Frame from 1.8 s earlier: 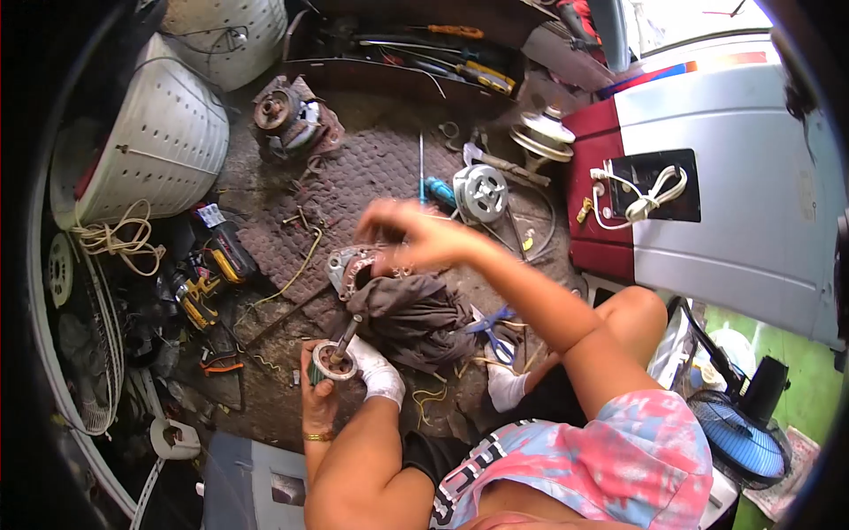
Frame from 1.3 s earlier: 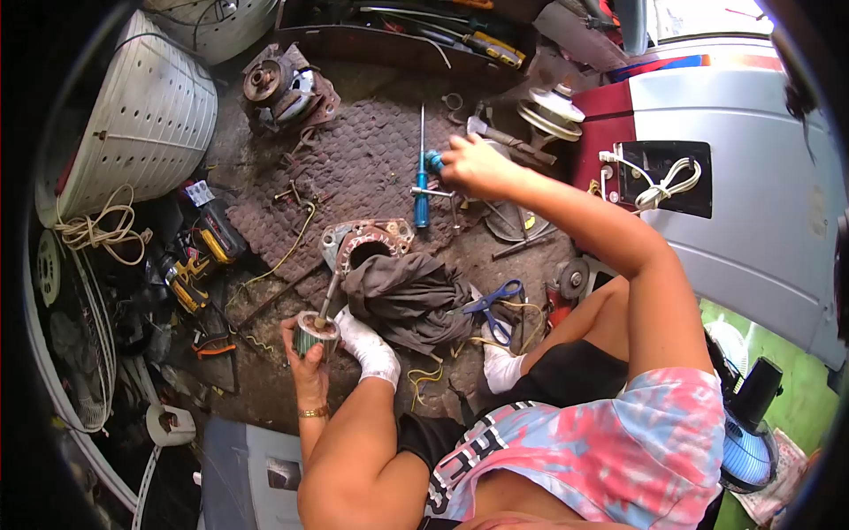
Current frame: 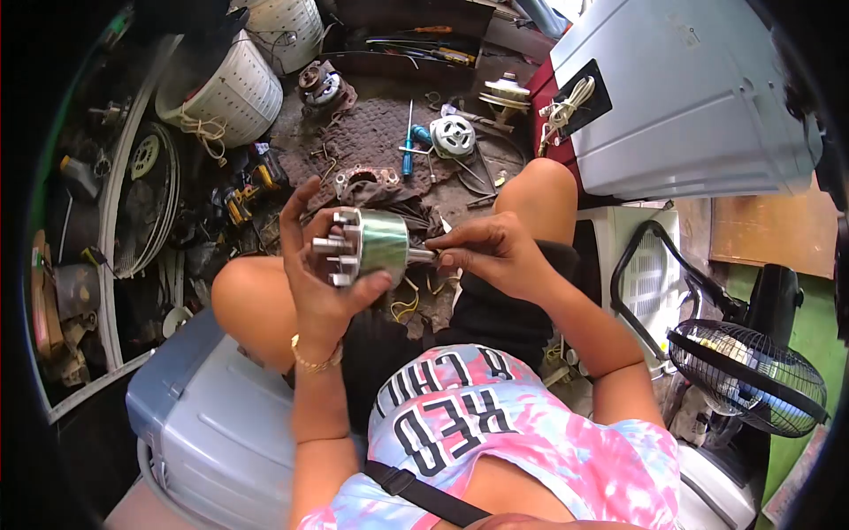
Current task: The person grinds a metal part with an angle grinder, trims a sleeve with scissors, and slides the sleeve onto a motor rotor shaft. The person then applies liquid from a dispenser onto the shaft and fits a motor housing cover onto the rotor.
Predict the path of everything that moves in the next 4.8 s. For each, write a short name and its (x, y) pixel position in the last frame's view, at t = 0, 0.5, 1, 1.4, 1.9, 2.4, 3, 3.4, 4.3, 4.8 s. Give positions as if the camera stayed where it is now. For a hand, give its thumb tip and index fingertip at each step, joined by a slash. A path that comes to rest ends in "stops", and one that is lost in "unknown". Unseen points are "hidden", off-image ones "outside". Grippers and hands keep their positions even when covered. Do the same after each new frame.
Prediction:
green motor rotor with steel shaft: (377, 248) (353, 281) (359, 278) (354, 284) (352, 257) (344, 245) (347, 247) (343, 251) (337, 253) (345, 247)
left hand: (394, 276)/(323, 186) (323, 274)/(296, 229) (325, 265)/(310, 228) (314, 273)/(308, 231) (316, 237)/(317, 204) (316, 225)/(320, 200) (324, 228)/(333, 209) (318, 228)/(326, 208) (313, 233)/(312, 215) (325, 233)/(302, 212)
right hand: (442, 263)/(429, 247) (401, 316)/(408, 314) (398, 317)/(408, 319) (396, 336)/(410, 339) (385, 303)/(397, 309) (379, 295)/(393, 303) (377, 291)/(391, 300) (380, 301)/(393, 311) (372, 296)/(382, 300) (370, 286)/(384, 287)

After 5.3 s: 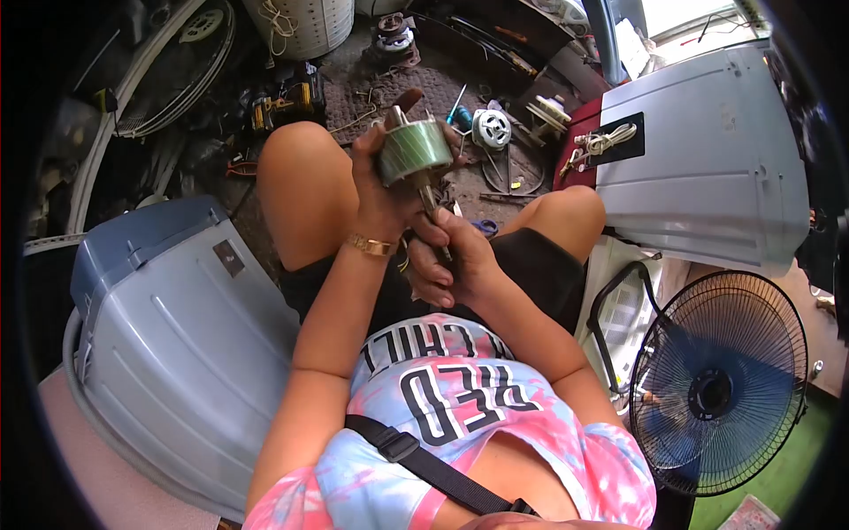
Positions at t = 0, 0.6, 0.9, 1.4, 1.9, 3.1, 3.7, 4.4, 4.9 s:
green motor rotor with steel shaft: (414, 152) (426, 180) (430, 174) (430, 162) (449, 179) (454, 186) (458, 188) (453, 212) (456, 199)
left hand: (390, 124)/(418, 97) (399, 145)/(433, 99) (413, 143)/(426, 106) (418, 133)/(426, 100) (440, 149)/(464, 104) (421, 159)/(455, 117) (444, 162)/(445, 112) (463, 182)/(475, 114) (447, 170)/(462, 129)
right hand: (438, 209)/(434, 235) (438, 240)/(442, 270) (433, 234)/(436, 264) (430, 226)/(436, 250) (445, 238)/(445, 269) (447, 233)/(441, 265) (445, 232)/(445, 251) (451, 255)/(442, 281) (449, 244)/(443, 274)

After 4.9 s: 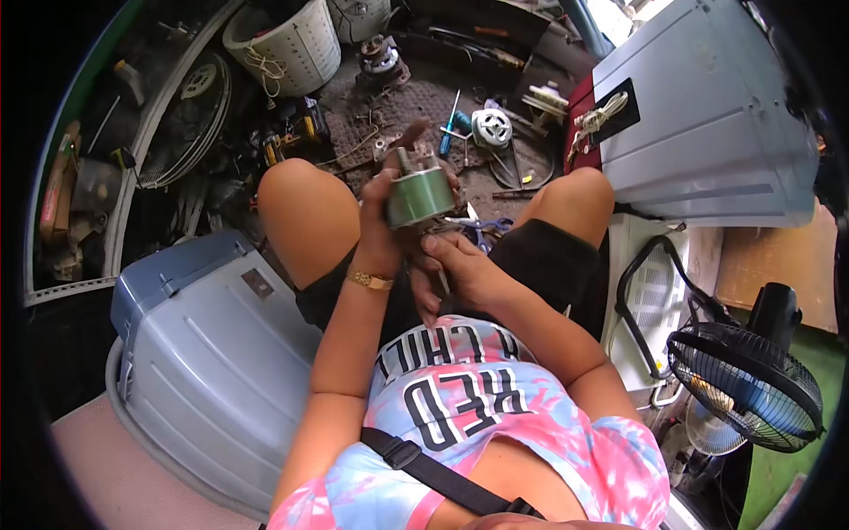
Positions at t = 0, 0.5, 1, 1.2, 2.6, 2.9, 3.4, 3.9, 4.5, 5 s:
green motor rotor with steel shaft: (421, 196) (433, 190) (436, 183) (433, 181) (406, 182) (399, 177) (401, 182) stops
left hand: (400, 171)/(419, 132) (404, 163)/(430, 122) (416, 153)/(414, 123) (414, 154)/(418, 124) (375, 153)/(398, 137) (367, 150)/(392, 136) (376, 156)/(382, 139) (378, 158)/(380, 132) (380, 156)/(390, 127) (384, 158)/(381, 130)
right hand: (422, 240)/(425, 270) (433, 230)/(434, 257) (426, 221)/(427, 238) (429, 213)/(433, 233) (429, 239)/(431, 255) (422, 231)/(422, 248) (413, 232)/(419, 246) (415, 230)/(421, 246) (419, 231)/(422, 253) (418, 234)/(424, 255)

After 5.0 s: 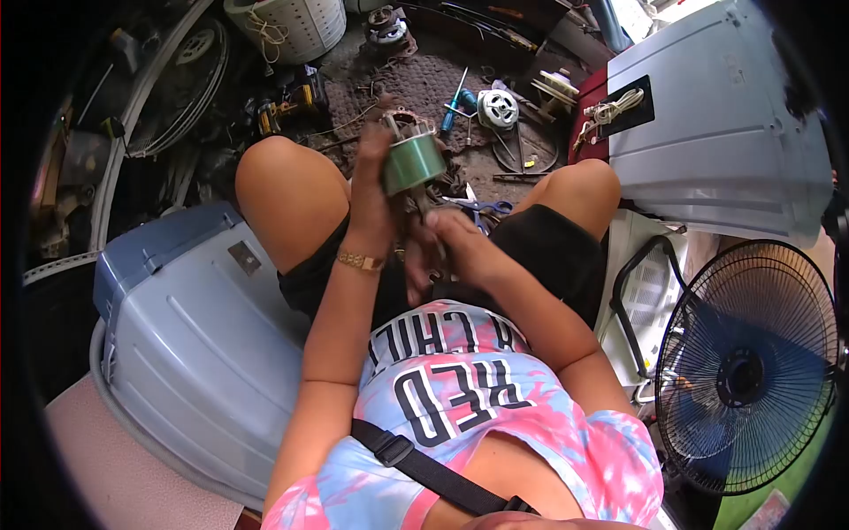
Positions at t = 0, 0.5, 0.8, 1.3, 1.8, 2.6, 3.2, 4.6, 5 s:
green motor rotor with steel shaft: (413, 162) (396, 176) (395, 182) (396, 185) (418, 186) (415, 176) (409, 179) (375, 152) (380, 139)
left hand: (391, 131)/(388, 100) (369, 141)/(392, 100) (358, 150)/(396, 104) (359, 159)/(405, 102) (381, 162)/(410, 105) (373, 149)/(404, 120) (379, 154)/(396, 117) (339, 118)/(362, 79) (346, 102)/(360, 75)
right hand: (421, 216)/(425, 238) (415, 226)/(414, 251) (411, 229)/(409, 249) (416, 226)/(418, 245) (425, 232)/(431, 256) (414, 215)/(415, 233) (414, 219)/(412, 228) (389, 191)/(390, 217) (382, 177)/(382, 194)

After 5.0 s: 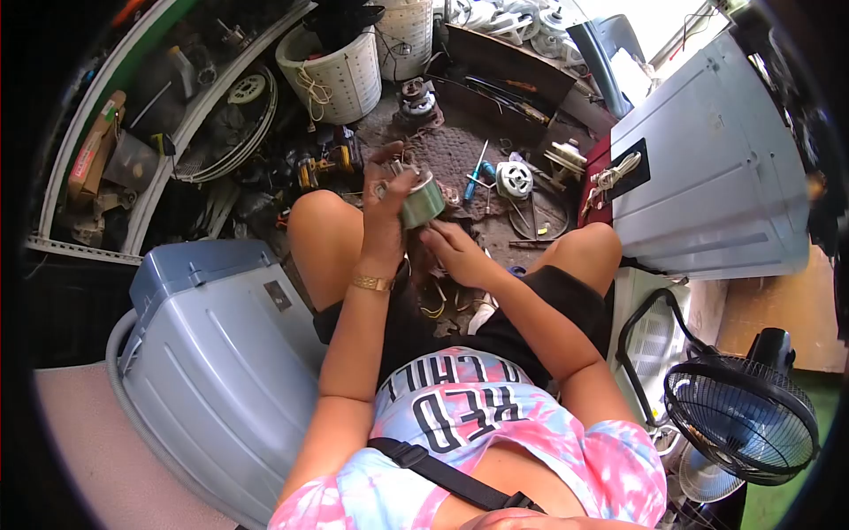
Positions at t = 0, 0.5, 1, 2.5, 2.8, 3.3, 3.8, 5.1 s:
green motor rotor with steel shaft: (419, 201) (419, 194) (408, 190) (393, 200) (415, 222) (420, 218) (398, 190) (314, 114)
dark brown rag: hidden hidden hidden (437, 240) (437, 269) (442, 272) (443, 257) (443, 257)
left hand: (396, 169)/(405, 148) (400, 160)/(402, 141) (383, 161)/(389, 154) (379, 179)/(372, 187) (399, 203)/(395, 213) (402, 197)/(395, 205) (381, 166)/(378, 172) (282, 99)/(299, 95)
right hand: (419, 233)/(417, 247) (429, 218)/(427, 246) (430, 230)/(421, 244) (444, 224)/(447, 216) (425, 241)/(426, 236) (431, 244)/(431, 237) (456, 255)/(454, 230) (485, 103)/(488, 102)

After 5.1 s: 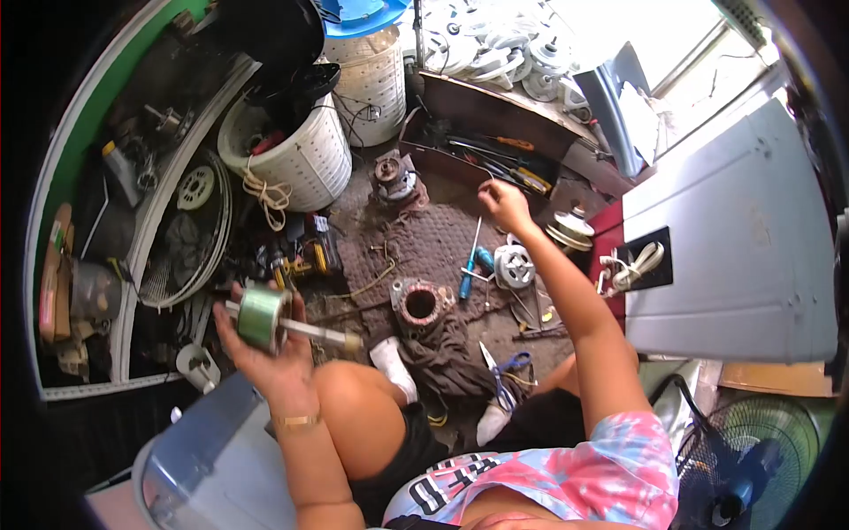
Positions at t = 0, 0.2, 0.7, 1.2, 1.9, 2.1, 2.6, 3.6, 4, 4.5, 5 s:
green motor rotor with steel shaft: (264, 318) (276, 300) (247, 282) (243, 272) (260, 253) (259, 258) (255, 286) (299, 304) (358, 376) (370, 374) (370, 360)
small yellow sponge: hidden hidden hidden hidden hidden hidden hidden (400, 326) (398, 392) (400, 397) hidden
left hand: (216, 311)/(235, 288) (233, 282)/(263, 263) (214, 273)/(242, 253) (211, 262)/(247, 259) (223, 244)/(257, 237) (223, 249)/(255, 242) (220, 276)/(255, 260) (247, 288)/(261, 271) (308, 357)/(306, 334) (329, 350)/(326, 325) (326, 334)/(344, 312)
right hand: (479, 196)/(482, 192) (455, 131)/(458, 128) (420, 130)/(422, 130) (435, 134)/(432, 132) (419, 135)/(420, 137) (421, 133)/(421, 135) (416, 124)/(419, 120) (410, 321)/(404, 298) (407, 391)/(404, 371) (394, 402)/(400, 396) (393, 417)/(399, 423)

